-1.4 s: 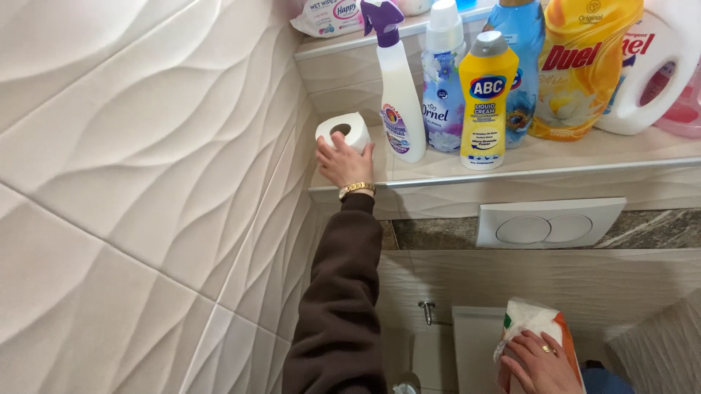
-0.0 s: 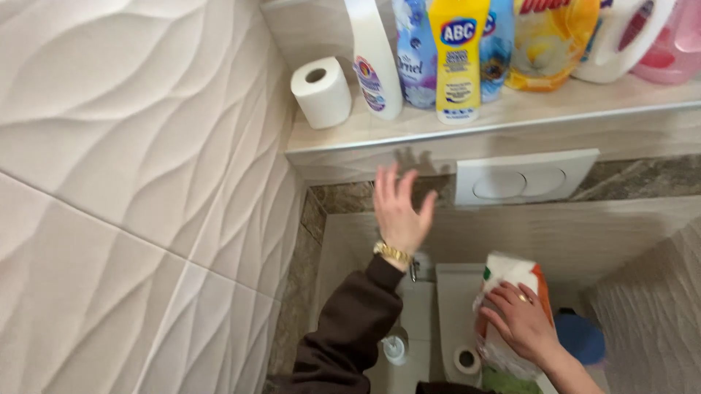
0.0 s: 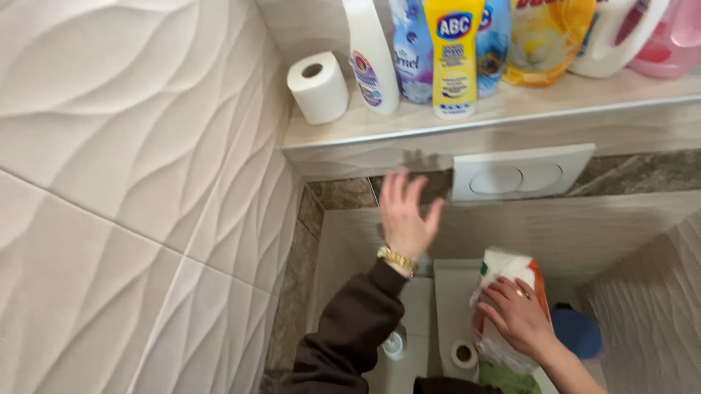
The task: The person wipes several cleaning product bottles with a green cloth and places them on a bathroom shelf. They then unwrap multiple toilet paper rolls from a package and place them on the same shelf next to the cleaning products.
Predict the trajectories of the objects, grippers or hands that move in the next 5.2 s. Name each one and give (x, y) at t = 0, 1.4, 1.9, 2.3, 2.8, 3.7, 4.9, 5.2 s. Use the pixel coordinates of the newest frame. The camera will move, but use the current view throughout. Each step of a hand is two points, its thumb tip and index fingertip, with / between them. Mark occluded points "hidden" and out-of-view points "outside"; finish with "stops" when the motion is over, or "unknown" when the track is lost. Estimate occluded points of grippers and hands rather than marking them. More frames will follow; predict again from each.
white toilet paper roll: hidden (543, 295) (523, 305) (516, 327) (513, 330) (489, 301) (316, 83) (319, 80)
orange plastic toilet paper package: (508, 306) (527, 311) (511, 325) (508, 338) (502, 337) (500, 328) (530, 317) (536, 311)
left hand: (440, 198)/(424, 179) (514, 334)/(496, 322) (506, 327)/(481, 298) (511, 329)/(477, 302) (497, 304)/(466, 282) (440, 281)/(407, 249) (335, 100)/(313, 62) (331, 90)/(318, 55)
right hand: (481, 308)/(484, 291) (540, 317)/(554, 317) (512, 319)/(536, 302) (523, 309)/(530, 323) (500, 328)/(505, 323) (515, 323)/(505, 308) (551, 318)/(543, 309) (558, 318)/(553, 309)

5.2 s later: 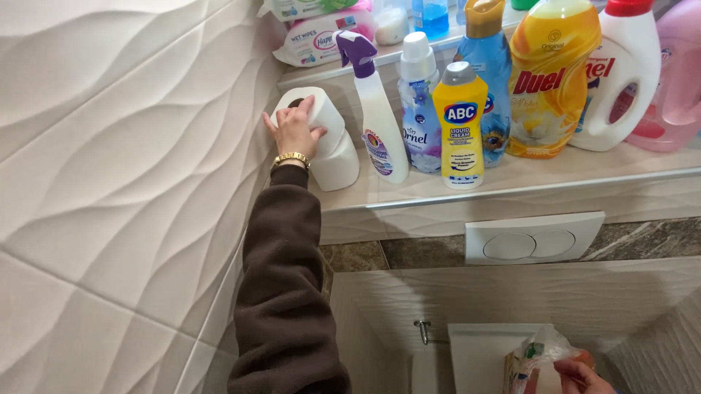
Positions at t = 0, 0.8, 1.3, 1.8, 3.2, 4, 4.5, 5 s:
white toilet paper roll: (336, 165) (324, 165) (322, 160) stops
orange plastic toilet paper package: (542, 364) (531, 369) (533, 378) (531, 383) (520, 391) (510, 379) (512, 371) (509, 379)
left hand: (325, 131)/(313, 97) (357, 184)/(359, 177) (408, 186)/(364, 145) (415, 187)/(375, 157) (378, 213)/(341, 192) outside/(534, 393) (518, 376)/(505, 357) (516, 355)/(486, 349)
right hand: (566, 373)/(560, 362) (550, 369)/(544, 366) (548, 377)/(544, 376) (555, 384)/(549, 377) (538, 374)/(528, 363) (551, 380)/(537, 369) (561, 382)/(544, 372) (554, 373)/(537, 364)

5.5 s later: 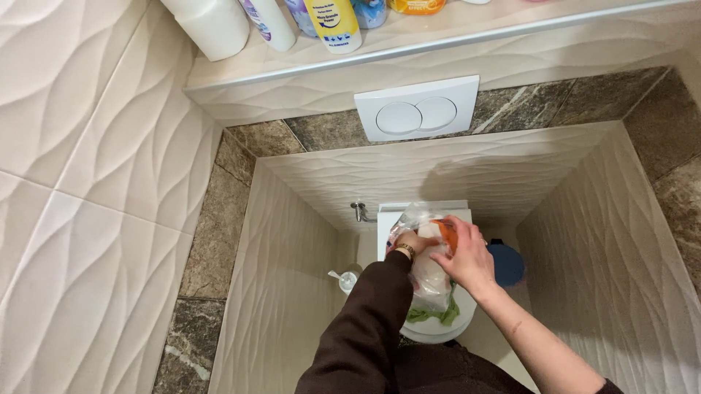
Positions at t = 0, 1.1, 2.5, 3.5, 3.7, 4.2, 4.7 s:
white toilet paper roll: (427, 239) (419, 254) (377, 213) (259, 53) outside outside outside
orange plastic toilet paper package: (427, 260) (439, 272) (412, 264) (427, 196) (426, 185) (405, 182) (408, 193)
left hand: (444, 244)/(419, 240) (420, 272)/(421, 268) (380, 235)/(362, 219) (278, 84)/(246, 75) (270, 18)/(237, 3) outside outside
right hand: (433, 257)/(450, 218) (453, 232)/(449, 233) (437, 233)/(437, 218) (446, 164)/(452, 147) (441, 156)/(449, 140) (424, 156)/(430, 139) (425, 160)/(431, 143)

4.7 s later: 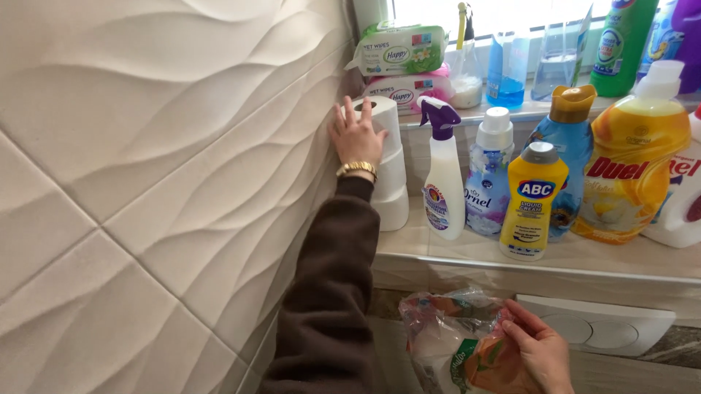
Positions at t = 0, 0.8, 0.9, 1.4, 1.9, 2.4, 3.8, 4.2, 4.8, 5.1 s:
white toilet paper roll: (391, 209) (390, 190) (383, 185) (355, 222) stops
orange plastic toilet paper package: (462, 348) (468, 368) (470, 370) (499, 392) (522, 380) (529, 386) (508, 372) stops
left hand: (387, 132)/(366, 97) (401, 193)/(390, 180) (402, 200)/(393, 185) (440, 287)/(431, 272) (494, 349)/(495, 352) (482, 365)/(500, 334) outside outside outside outside
right hand: (503, 322)/(507, 303) (517, 333)/(522, 313) (521, 333)/(525, 313) (549, 356)/(557, 339) (564, 380)/(579, 364) (573, 385)/(594, 382) outside outside outside outside

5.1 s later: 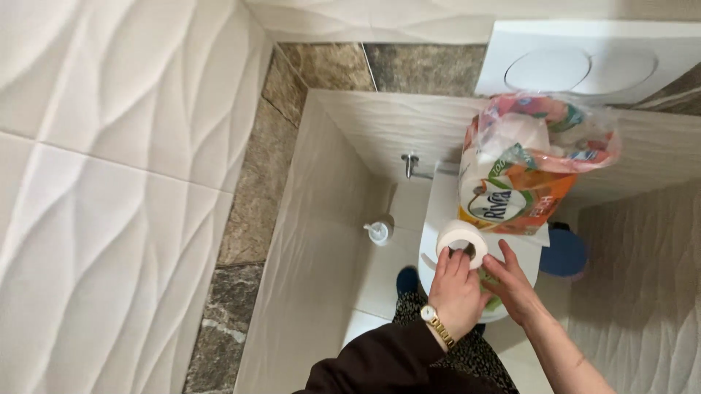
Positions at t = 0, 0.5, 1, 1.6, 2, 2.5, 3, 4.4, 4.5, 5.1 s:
small partly used toilet paper roll: (461, 244) (480, 280) (521, 273) (506, 289) (497, 297) (490, 307) (420, 232) outside outside outside
left hand: (493, 294)/(474, 265) (510, 324)/(496, 289) (521, 341)/(500, 329) (502, 313)/(438, 251) (504, 311)/(427, 240) (499, 299)/(401, 228) (438, 233)/(344, 174) outside outside outside
right hand: (488, 258)/(501, 240) (489, 271)/(482, 248) (521, 248)/(502, 244) (512, 262)/(491, 247) (498, 270)/(477, 257) (500, 278)/(482, 274) (506, 264)/(485, 244) (480, 173)/(498, 127) (483, 174)/(501, 126) (487, 170)/(504, 123)

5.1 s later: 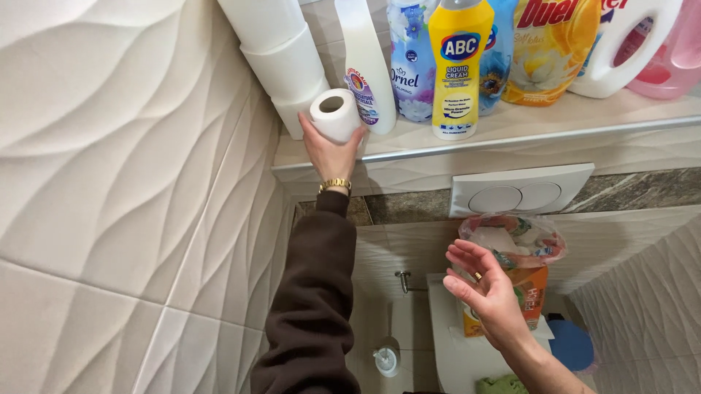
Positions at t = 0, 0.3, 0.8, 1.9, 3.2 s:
left hand: (363, 129)/(299, 113) (364, 138)/(311, 125) (360, 133)/(307, 121) (462, 277)/(441, 244) (456, 365)/(445, 349)
right hand: (450, 279)/(456, 245) (449, 280)/(456, 246) (457, 283)/(465, 248) (503, 327)/(501, 302) (506, 371)/(509, 360)

